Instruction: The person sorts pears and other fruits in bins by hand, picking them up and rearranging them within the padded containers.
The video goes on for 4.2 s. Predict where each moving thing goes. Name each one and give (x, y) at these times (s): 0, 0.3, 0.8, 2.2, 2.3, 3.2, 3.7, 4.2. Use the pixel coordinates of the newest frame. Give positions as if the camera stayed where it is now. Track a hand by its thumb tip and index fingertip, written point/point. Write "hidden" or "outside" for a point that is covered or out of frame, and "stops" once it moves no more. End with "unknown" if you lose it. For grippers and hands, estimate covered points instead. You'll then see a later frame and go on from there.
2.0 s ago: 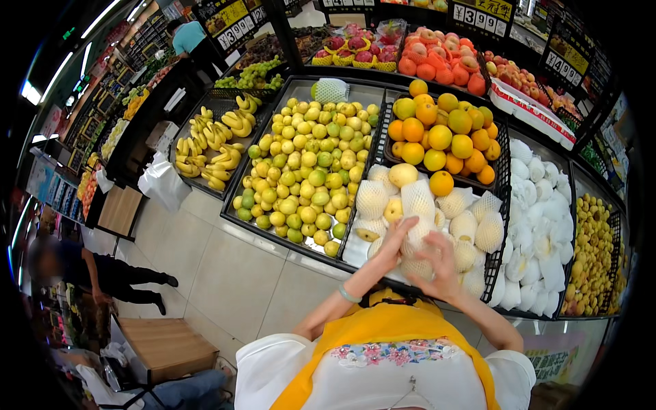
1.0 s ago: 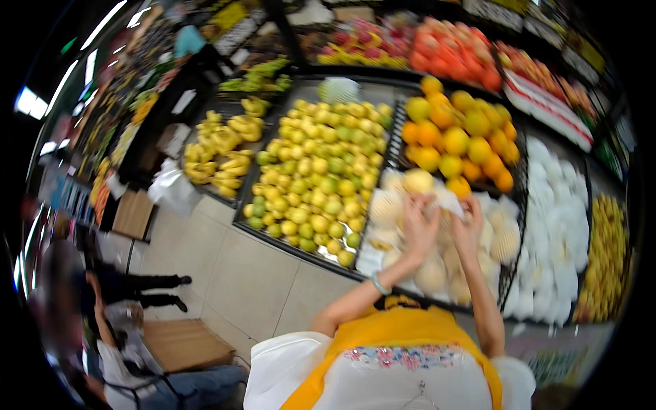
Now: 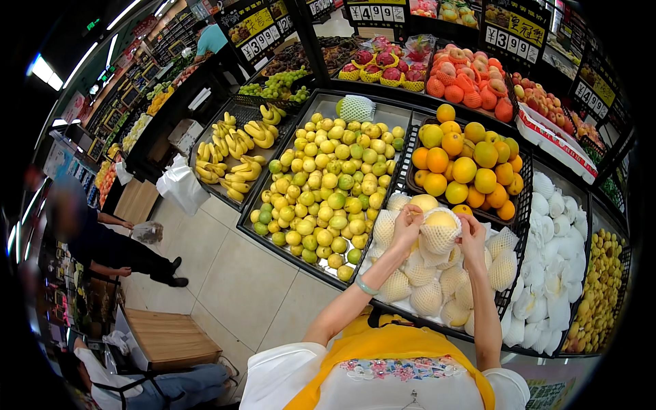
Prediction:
yellow pear in white foam net: (440, 230) (446, 231) (449, 235) (448, 221) (452, 221) (467, 259) (475, 263) (475, 263)
left hand: (421, 214)/(423, 212) (433, 223)/(437, 213) (437, 244)/(437, 222) (423, 230)/(427, 206) (429, 230)/(433, 206) (409, 259)/(410, 250) (421, 242)/(416, 243) (423, 254)/(416, 227)
right hand: (463, 219)/(456, 217) (461, 231)/(460, 218) (458, 247)/(464, 229) (436, 231)/(456, 199) (435, 233)/(453, 198) (461, 272)/(466, 237) (430, 258)/(442, 224) (432, 247)/(442, 230)

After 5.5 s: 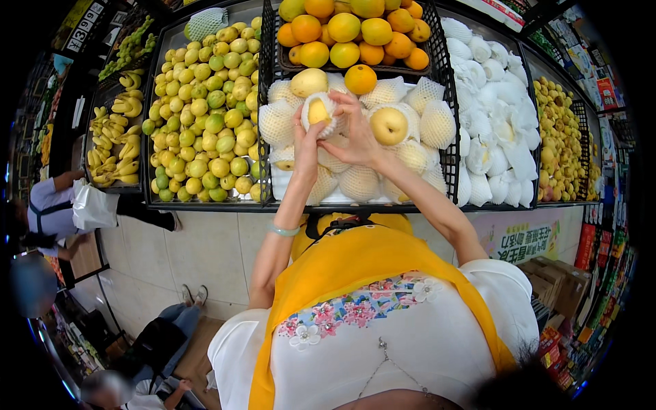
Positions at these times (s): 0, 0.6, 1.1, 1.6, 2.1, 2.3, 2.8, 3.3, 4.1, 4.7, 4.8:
yellow pear in white foam net: (320, 114) (329, 130) (328, 128) (330, 122) (350, 113) (344, 119) (341, 131) (334, 134) (320, 122) (333, 126) (341, 139)
left hand: (318, 115)/(305, 102) (304, 118)/(309, 121) (288, 107)/(296, 109) (285, 110)/(299, 102) (329, 118)/(317, 104) (320, 116)/(323, 109) (314, 125)/(332, 118) (313, 127)/(311, 120) (284, 116)/(313, 112) (287, 116)/(313, 114) (300, 124)/(320, 127)
right hand: (323, 138)/(338, 110) (343, 109)/(349, 108) (353, 115)/(350, 113) (336, 131)/(350, 104) (340, 118)/(355, 98) (350, 106)/(343, 104) (346, 116)/(351, 108) (346, 109)/(344, 112) (342, 126)/(344, 97) (342, 152)/(347, 102) (345, 163)/(349, 113)

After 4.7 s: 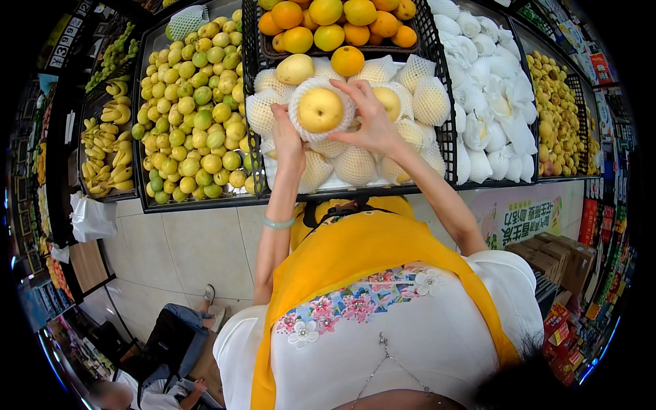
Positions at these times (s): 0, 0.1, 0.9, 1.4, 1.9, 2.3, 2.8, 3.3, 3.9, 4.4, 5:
yellow pear in white foam net: (321, 110) (331, 122) (331, 100) (333, 98) (329, 100) (327, 101) stops
left hand: (274, 105)/(301, 101) (288, 112)/(309, 113) (310, 95)/(308, 90) (283, 133)/(274, 122) (310, 99)/(305, 101) (309, 106)/(305, 95) (339, 118)/(316, 86) (337, 116)/(310, 85) (302, 141)/(277, 124) (266, 134)/(253, 127) (267, 123)/(248, 97)
right hand: (334, 137)/(334, 84) (338, 147)/(337, 96) (339, 120)/(329, 81) (342, 113)/(341, 66) (333, 120)/(331, 78) (346, 126)/(322, 82) (352, 115)/(317, 79) (352, 111)/(319, 77) (315, 107)/(294, 68) (274, 130)/(260, 94) (289, 122)/(294, 112)

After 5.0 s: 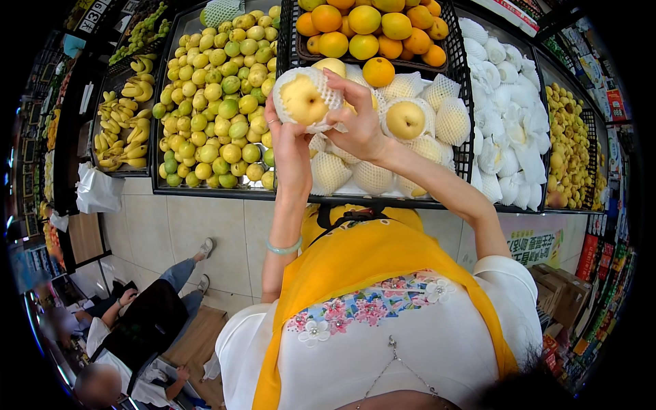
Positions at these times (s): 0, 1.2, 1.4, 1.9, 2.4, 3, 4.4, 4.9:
yellow pear in white foam net: (305, 99) (343, 95) (350, 95) (346, 103) (361, 104) (350, 96) (323, 170) (302, 109)
left hand: (300, 119)/(281, 92) (340, 96)/(305, 80) (350, 103)/(323, 86) (315, 86)/(329, 85) (321, 84)/(328, 90) (310, 80)/(327, 80) (315, 187)/(298, 151) (312, 128)/(292, 90)
right hand: (319, 123)/(326, 113) (362, 95)/(369, 81) (366, 94)/(373, 82) (366, 84)/(365, 99) (387, 76)/(383, 82) (367, 119)/(369, 76) (336, 197)/(327, 146) (365, 149)/(362, 122)

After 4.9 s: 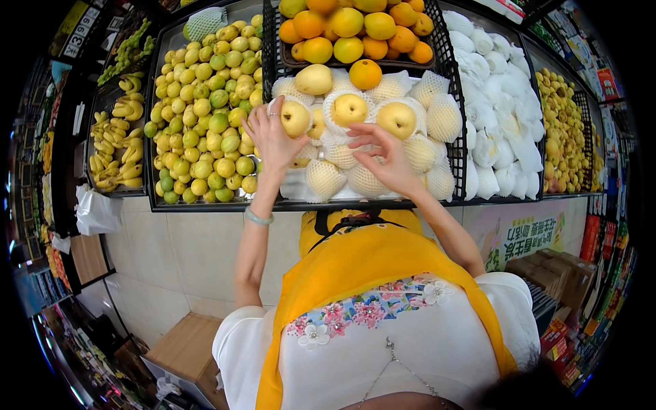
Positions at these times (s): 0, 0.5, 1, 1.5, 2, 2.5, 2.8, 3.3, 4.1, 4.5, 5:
yellow pear in white foam net: (444, 118) (443, 120) (443, 113) (388, 113) (371, 114) (377, 124) (378, 119) (372, 104) (371, 101) (388, 102) (473, 106)
left hand: (304, 135)/(281, 100) (307, 128)/(287, 98) (335, 133)/(328, 115) (367, 118)/(363, 108) (336, 112)/(338, 109) (337, 109)/(349, 108) (339, 106)/(348, 116) (338, 112)/(335, 106) (343, 109)/(341, 95) (355, 114)/(355, 94) (361, 128)/(366, 103)
right hand: (358, 154)/(353, 128) (451, 137)/(451, 103) (443, 120)/(448, 94) (410, 98)/(396, 101) (386, 114)/(389, 98) (399, 94)/(383, 93) (406, 93)/(391, 96) (407, 95)/(393, 98) (389, 122)/(399, 76) (385, 131)/(406, 79) (447, 121)/(484, 94)

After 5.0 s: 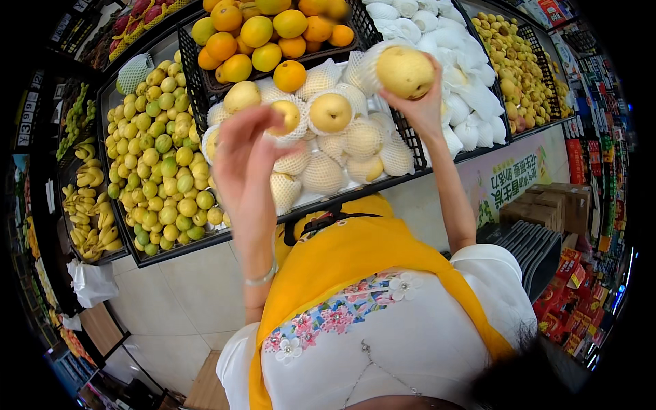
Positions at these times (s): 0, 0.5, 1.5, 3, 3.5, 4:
yellow pear in white foam net: (403, 72) (384, 98) stops
yellow pear in white foam net: (364, 138) (364, 138) (329, 135) (282, 112) (288, 125) (277, 121)
left hand: (265, 143)/(267, 115) outside (333, 157)/(305, 126) (259, 128)/(252, 116) (255, 124)/(272, 113) (242, 121)/(271, 107)
right hand: (379, 96)/(412, 55) (392, 118)/(385, 77) (334, 158)/(338, 112) (310, 104)/(304, 101) (309, 98)/(309, 98) (318, 112)/(313, 96)

